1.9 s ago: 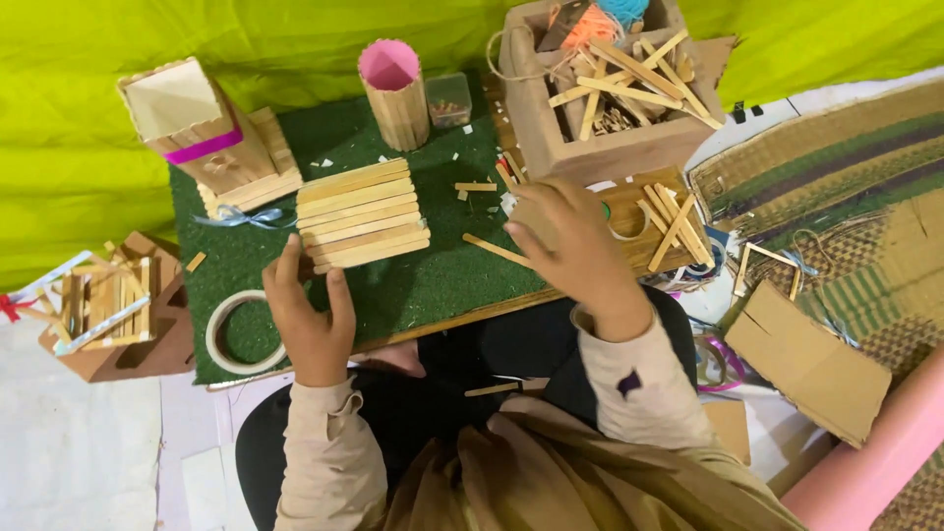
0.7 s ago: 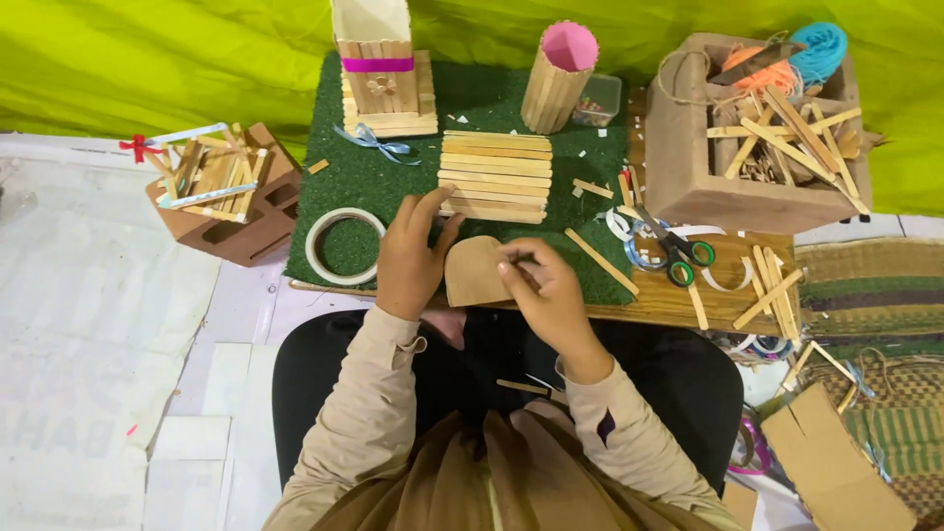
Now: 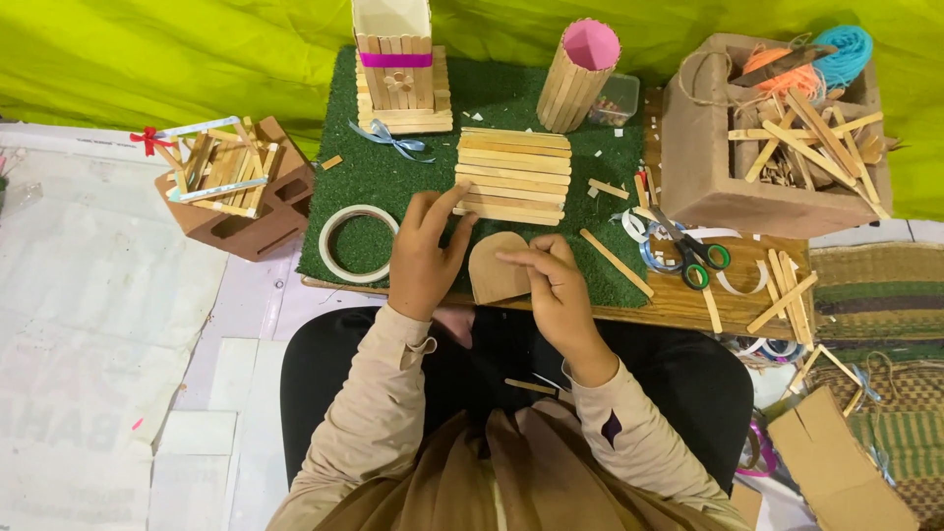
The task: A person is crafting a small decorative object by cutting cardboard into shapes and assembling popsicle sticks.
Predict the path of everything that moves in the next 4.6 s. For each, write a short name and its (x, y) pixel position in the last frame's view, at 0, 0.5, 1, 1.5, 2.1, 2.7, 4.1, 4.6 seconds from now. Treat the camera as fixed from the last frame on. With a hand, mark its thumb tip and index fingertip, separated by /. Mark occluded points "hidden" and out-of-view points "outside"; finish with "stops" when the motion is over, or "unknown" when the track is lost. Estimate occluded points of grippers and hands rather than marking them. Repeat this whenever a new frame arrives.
brown cardboard piece with rounded end: (499, 267) (505, 262) (548, 283) (561, 281) (574, 287) (533, 264) (545, 275) (531, 269)
black and green scissors: (689, 251) (689, 251) (689, 251) (697, 255) (729, 246) (552, 341) (535, 346) (536, 347)
left hand: (472, 214)/(468, 180) (471, 217)/(464, 188) (533, 288)/(537, 268) (541, 282)/(531, 280) (556, 296)/(545, 280) (518, 280)/(493, 270) (537, 298)/(523, 282) (526, 289)/(523, 263)
right hand: (534, 261)/(494, 253) (542, 261)/(499, 263) (578, 271)/(566, 261) (697, 279)/(710, 243) (723, 278)/(741, 239) (531, 359)/(543, 319) (515, 365)/(527, 326) (514, 364)/(531, 324)

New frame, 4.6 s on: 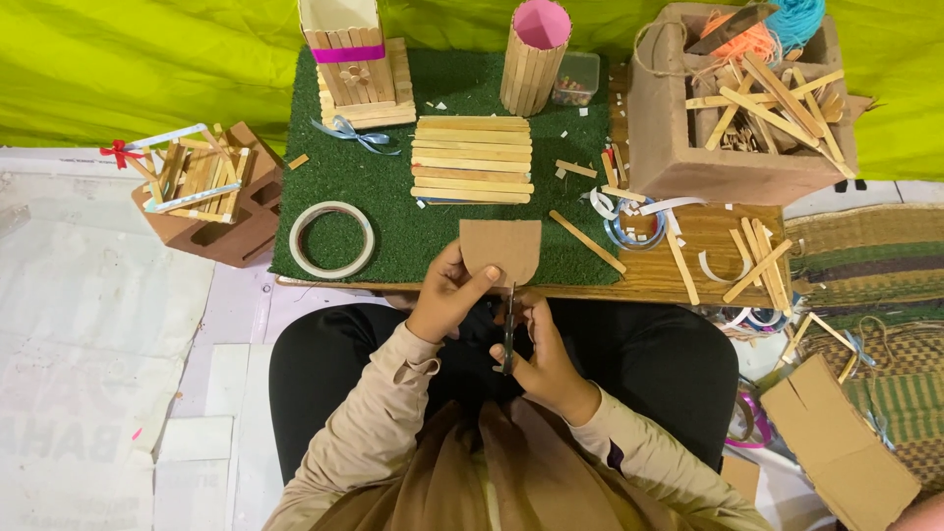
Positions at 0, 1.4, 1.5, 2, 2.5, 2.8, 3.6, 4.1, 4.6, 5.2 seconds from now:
brown cardboard piece with rounded end: (500, 251) (490, 252) (489, 250) (479, 252) (489, 263) (512, 274) (521, 287) (524, 292) (508, 292) (527, 275)
black and green scissors: (509, 327) (510, 325) (508, 323) (498, 325) (506, 329) (521, 342) (530, 342) (532, 341) (522, 341) (533, 323)
left hand: (496, 270)/(492, 245) (492, 281)/(487, 266) (491, 279)/(488, 264) (489, 268)/(486, 261) (495, 276)/(497, 271) (516, 291)/(518, 291) (526, 302)/(535, 289) (524, 307)/(536, 298) (507, 311)/(515, 300) (539, 314)/(527, 287)
right hand: (488, 346)/(504, 305) (490, 348)/(500, 307) (489, 345)/(498, 307) (483, 342)/(491, 320) (490, 347)/(498, 313) (495, 370)/(517, 291) (490, 372)/(521, 299) (495, 370)/(520, 296) (493, 375)/(511, 314) (493, 349)/(527, 317)

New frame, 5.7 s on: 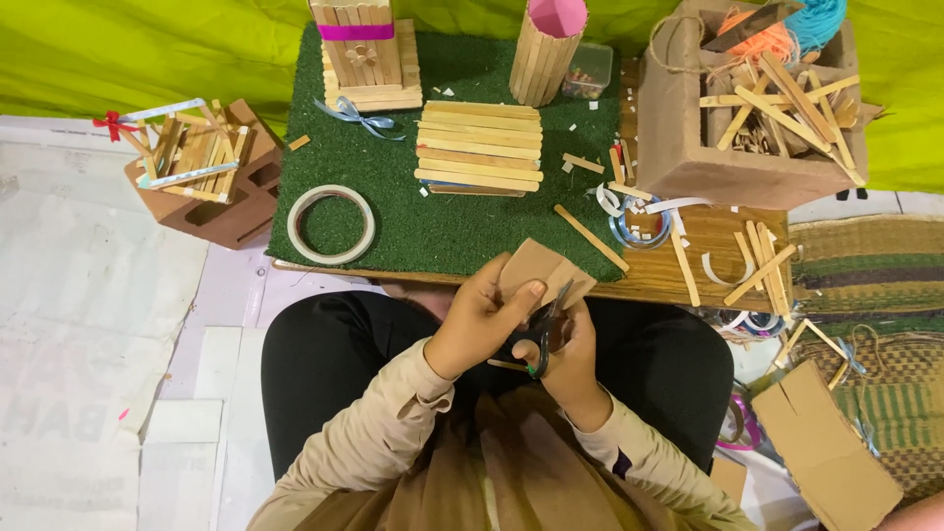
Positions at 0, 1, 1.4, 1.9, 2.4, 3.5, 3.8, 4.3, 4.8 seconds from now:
brown cardboard piece with rounded end: (544, 276) (502, 183) (493, 209) (500, 213) (497, 218) (508, 221) (502, 217) (491, 218) (502, 212)
black and green scissors: (544, 326) (522, 248) (524, 277) (524, 283) (526, 283) (522, 286) (528, 293) (524, 288) (513, 284)
left hand: (545, 285)/(537, 295) (506, 199)/(475, 171) (492, 229)/(464, 179) (500, 234)/(473, 179) (496, 240)/(472, 191) (501, 250)/(506, 240) (506, 236)/(507, 244) (492, 240)/(491, 256) (482, 229)/(493, 226)
right hand: (502, 353)/(547, 288) (484, 271)/(522, 243) (495, 307)/(531, 268) (477, 307)/(512, 235) (489, 311)/(520, 252) (477, 316)/(521, 258) (489, 321)/(544, 267) (484, 322)/(543, 270) (475, 311)/(529, 271)

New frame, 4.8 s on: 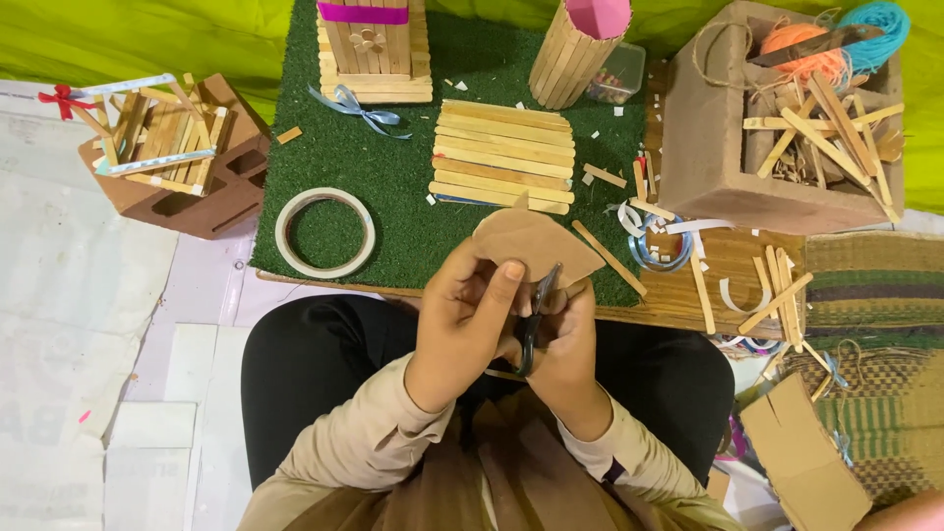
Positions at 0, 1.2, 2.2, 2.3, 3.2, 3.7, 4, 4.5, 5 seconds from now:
brown cardboard piece with rounded end: (535, 248) (526, 259) (531, 265) (532, 271) (539, 272) (521, 272) (516, 270) (534, 243) (542, 270)
black and green scissors: (534, 317) (540, 326) (530, 339) (537, 342) (534, 351) (537, 346) (535, 357) (543, 335) (555, 297)
small cardboard disc: hidden hidden hidden hidden hidden hidden hidden (515, 294) (517, 262)
left hand: (512, 265)/(524, 264) (508, 278)/(521, 283) (517, 300)/(509, 312) (517, 305)/(504, 316) (513, 298)/(506, 325) (506, 307)/(491, 328) (499, 320)/(474, 342) (521, 290)/(528, 287) (524, 258)/(531, 251)
right hand: (493, 348)/(551, 300) (497, 365)/(555, 294) (484, 378)/(551, 298) (491, 381)/(557, 301) (495, 403)/(533, 299) (509, 393)/(551, 292) (508, 403)/(538, 309) (494, 369)/(537, 271) (519, 302)/(555, 266)

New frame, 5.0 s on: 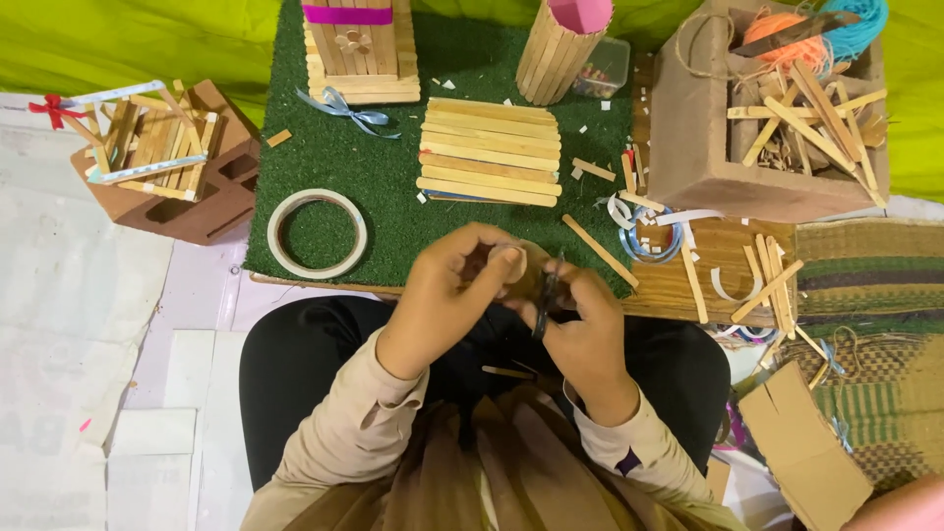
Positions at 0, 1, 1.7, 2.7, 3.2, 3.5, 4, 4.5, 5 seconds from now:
brown cardboard piece with rounded end: (534, 270) (659, 219) (653, 227) stops
black and green scissors: (547, 296) (683, 243) (569, 293) (617, 288) (620, 284) (613, 288) (532, 317) (534, 315) (538, 312)
small cardboard disc: (507, 263) (491, 224) (523, 255) (548, 276) (543, 263) (543, 268) (521, 255) stops
left hand: (515, 258)/(521, 251) (489, 230)/(481, 213) (512, 254)/(508, 238) (533, 288)/(539, 271) (535, 277)/(528, 249) (539, 280)/(535, 259) (519, 268)/(502, 264) (517, 270)/(499, 268) (523, 268)/(508, 268)
right hand: (512, 302)/(547, 265) (667, 232)/(708, 219) (510, 303)/(541, 270) (555, 277)/(583, 254) (557, 278)/(589, 262) (559, 280)/(585, 266) (489, 326)/(520, 282) (496, 322)/(526, 288) (498, 322)/(532, 285)

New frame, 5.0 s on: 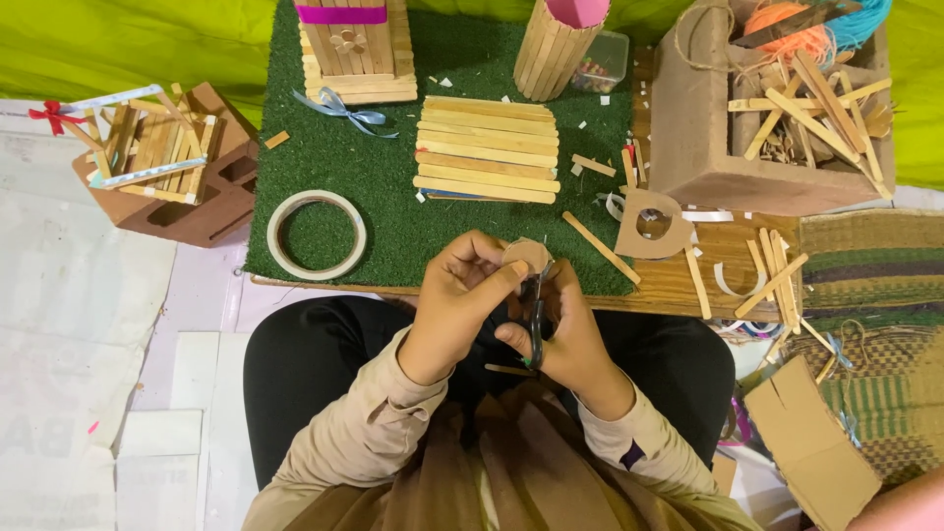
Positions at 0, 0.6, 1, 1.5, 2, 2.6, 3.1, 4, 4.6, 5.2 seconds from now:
small cardboard disc: (525, 257) (522, 256) (522, 257) (511, 254) (520, 265) (514, 264) (510, 265) (515, 273) (491, 272) (495, 262)
left hand: (521, 269)/(505, 269) (521, 271)/(503, 263) (521, 273)/(504, 265) (517, 262)/(509, 243) (527, 269)/(518, 261) (520, 269)/(514, 263) (515, 269)/(513, 257) (521, 274)/(522, 271) (505, 284)/(505, 270) (490, 266)/(481, 236)
right hand: (497, 324)/(531, 286) (498, 322)/(533, 293) (496, 321)/(531, 296) (493, 320)/(524, 290) (492, 328)/(529, 286) (492, 327)/(530, 292) (494, 326)/(526, 295) (486, 339)/(523, 293) (496, 353)/(520, 307) (492, 344)/(517, 309)

